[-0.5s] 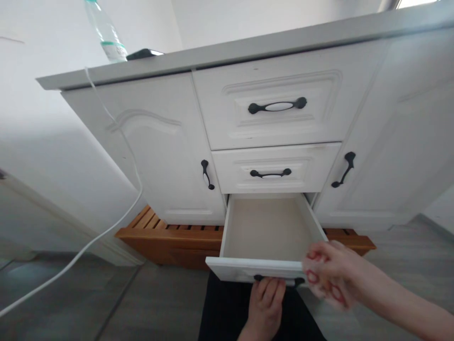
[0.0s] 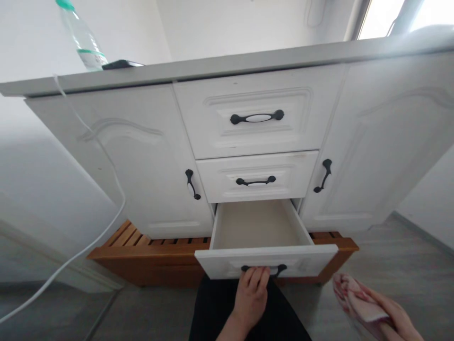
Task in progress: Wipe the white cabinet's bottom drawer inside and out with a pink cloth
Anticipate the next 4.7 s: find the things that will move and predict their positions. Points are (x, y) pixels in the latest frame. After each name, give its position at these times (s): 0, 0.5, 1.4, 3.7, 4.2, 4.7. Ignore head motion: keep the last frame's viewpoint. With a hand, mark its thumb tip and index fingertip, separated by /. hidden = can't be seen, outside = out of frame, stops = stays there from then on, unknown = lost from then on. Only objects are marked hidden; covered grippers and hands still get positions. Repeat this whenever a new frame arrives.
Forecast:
pink patterned cloth: (307, 290) (305, 287) (208, 214) (214, 232) (233, 238) (299, 241)
white bottom drawer with black handle: (265, 263) (256, 217) stops
left hand: (260, 284)/(267, 271) (252, 238)/(258, 218) (238, 305)/(239, 279) (237, 301)/(238, 281) stops

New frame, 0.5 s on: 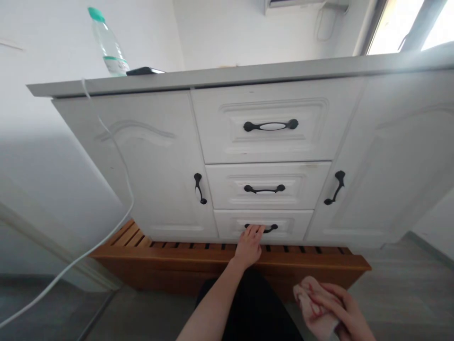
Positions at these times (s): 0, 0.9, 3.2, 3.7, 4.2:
pink patterned cloth: (316, 307) (213, 219) (218, 238) (237, 245) (307, 253)
left hand: (257, 247)/(264, 226) (240, 319)/(242, 290) (239, 314)/(240, 292) stops
right hand: (331, 308)/(315, 292) (211, 227)/(200, 219) (220, 239)/(214, 235) (244, 246)/(234, 243) (316, 251)/(302, 244)

